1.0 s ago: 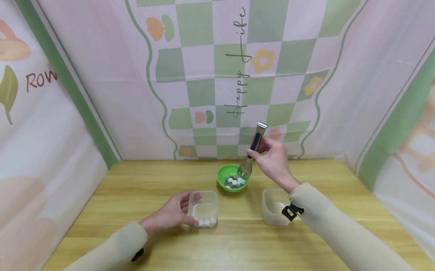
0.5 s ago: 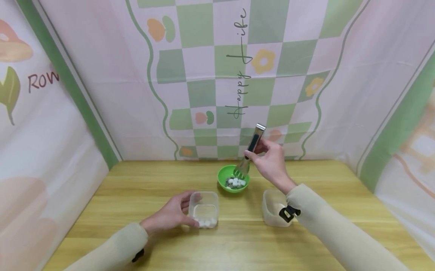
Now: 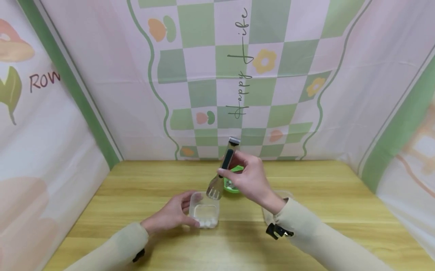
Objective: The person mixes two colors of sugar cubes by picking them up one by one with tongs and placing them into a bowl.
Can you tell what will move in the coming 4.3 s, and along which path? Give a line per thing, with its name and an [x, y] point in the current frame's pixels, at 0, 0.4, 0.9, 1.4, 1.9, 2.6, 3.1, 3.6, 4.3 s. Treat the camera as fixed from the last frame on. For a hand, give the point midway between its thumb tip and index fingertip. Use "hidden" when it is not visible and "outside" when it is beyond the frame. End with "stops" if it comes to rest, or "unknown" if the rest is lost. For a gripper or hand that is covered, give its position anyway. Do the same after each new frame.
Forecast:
metal tongs with dark grips: [224, 168] [210, 185] [205, 190] [205, 186] [203, 186] [203, 185] [203, 187] [210, 177] [241, 153]
right hand: [229, 167] [215, 185] [209, 190] [210, 186] [207, 186] [209, 184] [208, 186] [215, 177] [245, 151]

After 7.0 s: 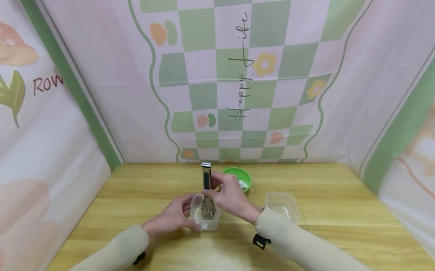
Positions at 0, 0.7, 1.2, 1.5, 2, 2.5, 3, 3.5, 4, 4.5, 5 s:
metal tongs with dark grips: [207, 190] [210, 188] [221, 169] [234, 159] [241, 157] [241, 158] [223, 170] [212, 188] [209, 192] stops
right hand: [213, 191] [215, 187] [227, 169] [239, 157] [246, 154] [246, 155] [228, 171] [216, 189] [214, 192] stops

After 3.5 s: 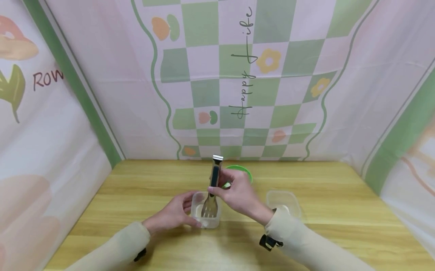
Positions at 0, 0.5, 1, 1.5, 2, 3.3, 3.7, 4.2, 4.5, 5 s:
metal tongs with dark grips: [213, 187] [210, 190] [210, 190] [211, 192] [214, 186] [248, 155] [248, 155] [225, 170] [214, 184] [206, 191]
right hand: [218, 187] [216, 190] [215, 190] [215, 192] [219, 185] [253, 153] [253, 153] [231, 169] [219, 180] [211, 192]

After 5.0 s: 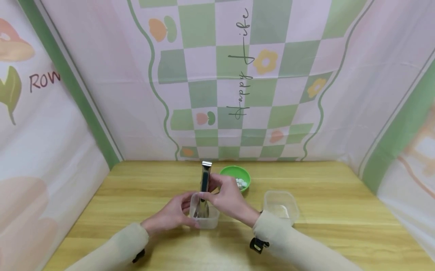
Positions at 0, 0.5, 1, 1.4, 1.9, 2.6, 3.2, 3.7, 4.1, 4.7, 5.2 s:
metal tongs with dark grips: [204, 191] [207, 188] [205, 190] [208, 189] [220, 170] [244, 156] [245, 156] [250, 157] [254, 162] [266, 171] [270, 173]
left hand: [210, 208] [209, 208] [209, 208] [209, 208] [209, 209] [208, 208] [209, 209] [208, 209] [207, 204] [202, 186] [196, 187]
right hand: [209, 192] [211, 189] [211, 189] [213, 188] [225, 170] [249, 155] [251, 155] [255, 156] [261, 160] [273, 167] [278, 169]

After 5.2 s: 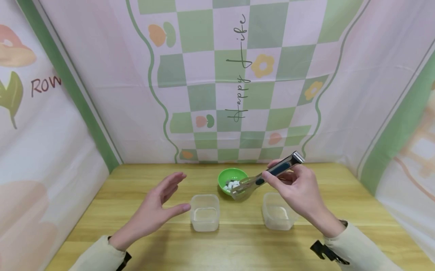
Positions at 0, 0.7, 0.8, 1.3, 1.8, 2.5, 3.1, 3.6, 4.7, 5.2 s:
metal tongs with dark grips: [268, 175] [271, 180] [273, 180] [273, 182] [277, 183] [279, 189] [280, 184] [277, 186] [284, 184] [281, 186]
left hand: [195, 189] [189, 190] [188, 189] stops
right hand: [276, 170] [279, 176] [279, 177] [281, 181] [282, 185] [284, 189] [286, 188] [296, 181] [295, 187] [299, 191]

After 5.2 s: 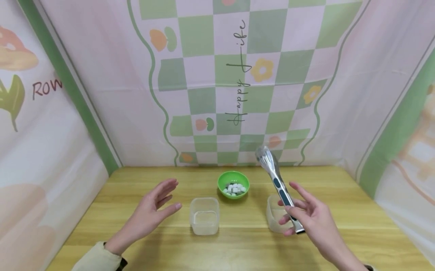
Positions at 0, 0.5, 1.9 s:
metal tongs with dark grips: [281, 189] [291, 184] [334, 218]
right hand: [298, 194] [311, 196] [351, 227]

